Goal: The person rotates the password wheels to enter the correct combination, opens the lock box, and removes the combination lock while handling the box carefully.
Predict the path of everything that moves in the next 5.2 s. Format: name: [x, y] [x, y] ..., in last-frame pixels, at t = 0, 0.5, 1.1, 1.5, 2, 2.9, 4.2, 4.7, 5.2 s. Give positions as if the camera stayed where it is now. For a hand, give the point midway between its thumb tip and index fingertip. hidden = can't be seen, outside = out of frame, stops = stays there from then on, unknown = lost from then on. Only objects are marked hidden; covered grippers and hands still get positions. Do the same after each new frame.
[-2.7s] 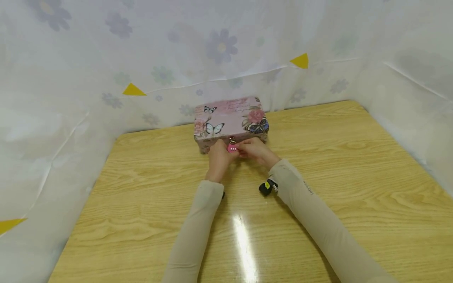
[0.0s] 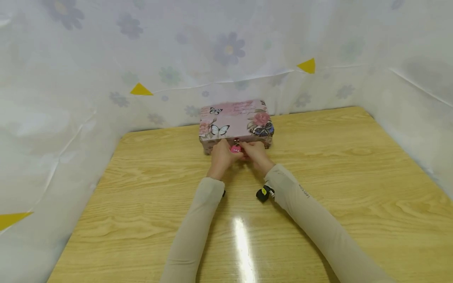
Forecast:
pink combination padlock: [236, 149] [236, 149] [235, 148] [235, 148] [237, 149] [239, 153] [241, 155] [243, 151] [252, 153]
left hand: [238, 152] [238, 152] [237, 152] [238, 152] [239, 152] [241, 157] [243, 159] [244, 155] [254, 157]
right hand: [241, 146] [243, 144] [244, 147] [245, 147] [245, 149] [247, 151] [248, 152] [252, 150] [260, 152]

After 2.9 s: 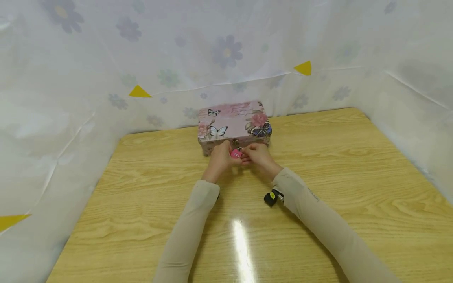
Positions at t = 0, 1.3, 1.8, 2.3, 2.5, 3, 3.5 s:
pink combination padlock: [236, 153] [239, 156] [241, 152] [250, 153] [256, 155] [272, 157] [282, 157]
left hand: [239, 158] [241, 159] [242, 156] [251, 157] [255, 156] [271, 159] [283, 160]
right hand: [245, 152] [246, 153] [249, 150] [257, 153] [262, 153] [278, 153] [289, 152]

